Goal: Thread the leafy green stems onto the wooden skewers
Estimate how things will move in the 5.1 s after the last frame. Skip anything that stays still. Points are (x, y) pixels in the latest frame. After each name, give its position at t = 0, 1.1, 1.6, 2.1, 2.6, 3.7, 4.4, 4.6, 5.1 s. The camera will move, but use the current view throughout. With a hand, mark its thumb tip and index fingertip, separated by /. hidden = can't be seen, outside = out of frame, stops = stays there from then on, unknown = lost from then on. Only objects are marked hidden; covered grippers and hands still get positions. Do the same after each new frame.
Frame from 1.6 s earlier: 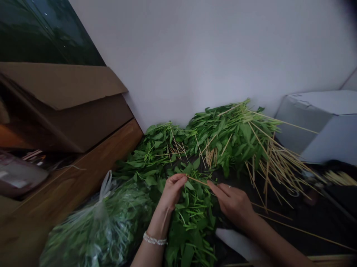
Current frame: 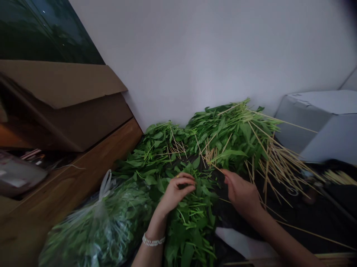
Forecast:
wooden skewer: (219, 170) (205, 183) stops
leafy green stem: (228, 155) (192, 205) stops
left hand: (195, 188)/(196, 186) (184, 177)/(182, 174) (185, 177)/(183, 173) (185, 176)/(184, 173) (184, 175)/(184, 172) (183, 175)/(182, 172) (185, 176)/(183, 173) stops
right hand: (227, 179)/(220, 172) (218, 190)/(207, 182) stops

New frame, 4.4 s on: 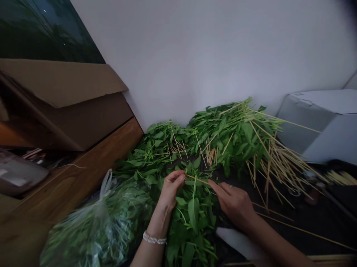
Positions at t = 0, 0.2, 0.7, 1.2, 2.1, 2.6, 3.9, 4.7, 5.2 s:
wooden skewer: (206, 182) (206, 182) (206, 183) (206, 184) (222, 172) (222, 171) (207, 182) stops
leafy green stem: (194, 204) (194, 204) (194, 204) (193, 206) (229, 196) (246, 155) (197, 206) stops
leafy green stem: (184, 182) (184, 182) (186, 183) (191, 185) (222, 185) (230, 163) (198, 191) stops
leafy green stem: hidden hidden hidden hidden hidden (193, 192) (186, 183) stops
left hand: (186, 175)/(184, 173) (186, 176)/(184, 173) (188, 176)/(187, 173) (194, 181)/(192, 178) (194, 181)/(195, 181) (191, 199)/(201, 195) (188, 176)/(186, 172) (187, 175)/(187, 172) (189, 176)/(188, 175)
right hand: (219, 190)/(209, 182) (219, 190)/(209, 182) (219, 190)/(209, 182) (218, 191)/(208, 183) (231, 180)/(224, 174) (231, 179)/(224, 172) (220, 190)/(210, 181) stops

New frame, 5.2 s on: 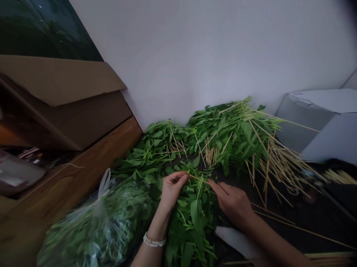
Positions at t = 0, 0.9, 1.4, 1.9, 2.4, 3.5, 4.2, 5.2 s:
wooden skewer: (206, 182) (206, 184) (205, 185) (205, 185) (204, 185) hidden (217, 174) (207, 182)
leafy green stem: (196, 205) (196, 206) (196, 207) (196, 208) (196, 209) hidden (214, 202) (203, 206)
leafy green stem: (198, 191) (197, 192) hidden hidden hidden hidden (201, 202) (193, 208)
leafy green stem: (187, 184) (189, 186) (190, 186) (191, 187) (194, 188) hidden (205, 185) (196, 187)
leafy green stem: hidden hidden hidden hidden hidden (193, 186) (191, 188) (186, 187)
left hand: (188, 176)/(187, 175) (191, 177)/(192, 179) (192, 178)/(194, 182) (193, 180)/(195, 182) (198, 185)/(199, 186) (191, 179)/(200, 188) (193, 180)/(195, 178) (187, 175)/(189, 174)

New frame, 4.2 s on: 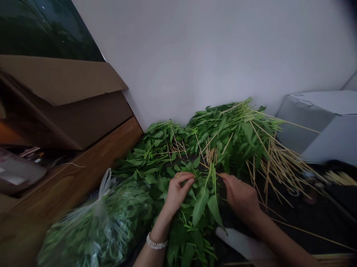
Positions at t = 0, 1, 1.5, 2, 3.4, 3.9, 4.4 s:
wooden skewer: (218, 174) (207, 182) (207, 183) (206, 183) (201, 196) (208, 184) (208, 181)
leafy green stem: (214, 202) (203, 206) (203, 207) (203, 208) (201, 219) (204, 209) (205, 204)
leafy green stem: (201, 202) (193, 208) (194, 208) (193, 208) hidden hidden hidden
leafy green stem: (205, 185) (196, 188) (196, 188) (196, 188) hidden hidden hidden
leafy green stem: (192, 188) (186, 187) (187, 188) (187, 188) (190, 203) (190, 187) hidden
leafy green stem: hidden hidden hidden hidden hidden (183, 173) (185, 185)
left hand: (194, 180)/(196, 178) (188, 175)/(189, 174) (188, 175)/(189, 174) (188, 175)/(188, 173) (204, 197)/(204, 188) (179, 171)/(179, 168) (187, 175)/(186, 170)
right hand: (226, 182)/(219, 175) (218, 189)/(210, 182) (218, 190)/(210, 182) (218, 191)/(209, 183) (213, 200)/(201, 192) (222, 190)/(211, 182) (222, 188)/(211, 181)

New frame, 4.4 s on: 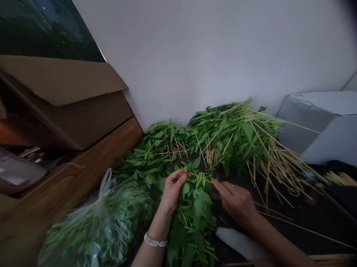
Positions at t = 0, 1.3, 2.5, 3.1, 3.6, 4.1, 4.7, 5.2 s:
wooden skewer: (209, 181) (208, 182) (207, 185) (207, 185) (225, 169) (233, 163) (220, 173) (208, 182)
leafy green stem: (186, 185) (187, 186) (190, 192) (190, 193) (201, 183) (222, 178) (199, 192) (190, 196)
leafy green stem: hidden hidden hidden hidden hidden (193, 191) (189, 171) (189, 180)
left hand: (188, 175)/(186, 171) (189, 175)/(190, 175) (194, 179)/(194, 182) (196, 180)/(195, 182) (187, 173)/(192, 174) (190, 191)/(198, 189) (186, 176)/(188, 173) (188, 176)/(189, 173)
right hand: (223, 188)/(212, 181) (222, 189)/(211, 181) (221, 191)/(210, 184) (219, 191)/(210, 185) (233, 179)/(227, 172) (238, 179)/(234, 168) (230, 182)/(223, 175) (222, 190)/(211, 183)

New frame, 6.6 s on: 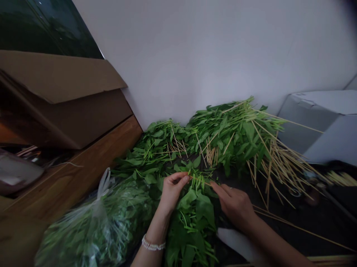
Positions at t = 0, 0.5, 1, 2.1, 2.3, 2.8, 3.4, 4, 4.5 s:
wooden skewer: (208, 184) (208, 185) (208, 186) (203, 161) (202, 160) (204, 162) (183, 144) (177, 141) (179, 136)
leafy green stem: (190, 197) (189, 197) (191, 197) (169, 157) (175, 151) hidden hidden hidden hidden
leafy green stem: (189, 182) (189, 182) (191, 184) (175, 149) (178, 145) hidden hidden hidden hidden
left hand: (190, 177)/(189, 175) (190, 178)/(189, 177) (192, 179)/(191, 178) (160, 164)/(169, 163) (176, 165)/(178, 164) (215, 180)/(217, 176) (186, 140)/(185, 145) (183, 145)/(177, 148) (186, 141)/(183, 141)
right hand: (221, 191)/(211, 184) (222, 192)/(211, 185) (221, 192)/(211, 186) (225, 182)/(219, 181) (223, 183)/(218, 181) (223, 185)/(216, 181) (218, 188)/(213, 178) stops

